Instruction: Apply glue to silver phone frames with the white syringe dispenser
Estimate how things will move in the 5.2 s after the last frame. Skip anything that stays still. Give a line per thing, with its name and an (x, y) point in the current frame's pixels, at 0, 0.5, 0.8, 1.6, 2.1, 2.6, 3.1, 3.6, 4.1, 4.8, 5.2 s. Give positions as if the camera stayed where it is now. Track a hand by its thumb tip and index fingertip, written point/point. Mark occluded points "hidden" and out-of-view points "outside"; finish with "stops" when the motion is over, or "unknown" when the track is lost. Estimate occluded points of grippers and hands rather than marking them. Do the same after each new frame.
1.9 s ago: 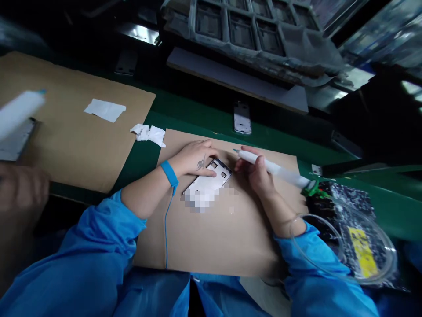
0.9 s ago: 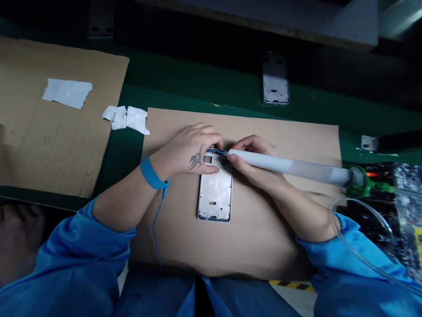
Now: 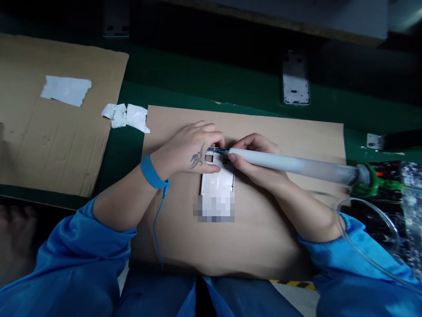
white syringe glue dispenser: (295, 166) (298, 165) (299, 164) (305, 163) (307, 163) (306, 162) (300, 163) (306, 162) (272, 167) (208, 73) (253, 86)
silver phone frame: (218, 185) (218, 185) (217, 185) (217, 185) (217, 185) (217, 185) (217, 184) (215, 184) (230, 133) (300, 87) (300, 87)
silver phone frame: (116, 18) (116, 18) (116, 18) (116, 18) (116, 18) (116, 18) (116, 18) (116, 18) (116, 18) (192, 49) (215, 69)
left hand: (217, 167)/(218, 151) (218, 167)/(218, 151) (217, 167)/(217, 152) (217, 167)/(217, 153) (218, 168)/(217, 152) (217, 167)/(218, 152) (217, 167)/(217, 152) (217, 168)/(217, 152) (196, 125)/(199, 120) (196, 135)/(199, 132) (189, 124)/(186, 118)
right hand: (223, 154)/(236, 152) (223, 155)/(236, 153) (225, 155)/(236, 153) (227, 155)/(239, 154) (227, 154)/(240, 153) (227, 151)/(240, 151) (225, 153)/(238, 151) (228, 150)/(240, 150) (238, 140)/(245, 121) (192, 70)/(214, 48) (222, 86)/(245, 74)

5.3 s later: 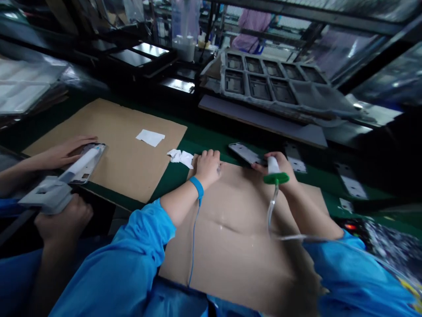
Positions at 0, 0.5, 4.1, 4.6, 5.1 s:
white syringe glue dispenser: (274, 170) (309, 193) hidden (268, 177) (281, 185)
silver phone frame: (245, 154) (243, 204) hidden hidden (236, 206)
left hand: (223, 162)/(217, 157) (237, 191)/(235, 177) unknown
right hand: (249, 161)/(264, 157) (292, 173)/(264, 173) unknown

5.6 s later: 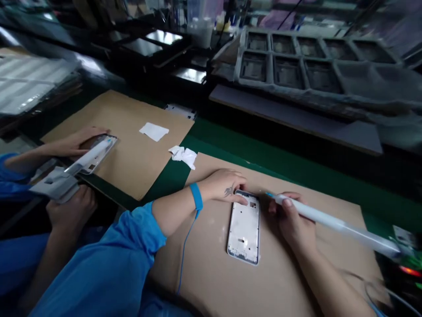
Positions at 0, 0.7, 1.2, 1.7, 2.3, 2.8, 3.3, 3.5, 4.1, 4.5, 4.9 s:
white syringe glue dispenser: (333, 224) (311, 223) (309, 220) (312, 222) (316, 223) (322, 223) (326, 223) (326, 223) (324, 222) stops
right hand: (279, 193)/(280, 196) (254, 197)/(260, 194) (252, 196)/(259, 193) (252, 197)/(260, 195) (251, 200)/(260, 197) (252, 198)/(262, 198) (253, 197)/(265, 199) (253, 197)/(264, 198) (253, 195)/(263, 195) stops

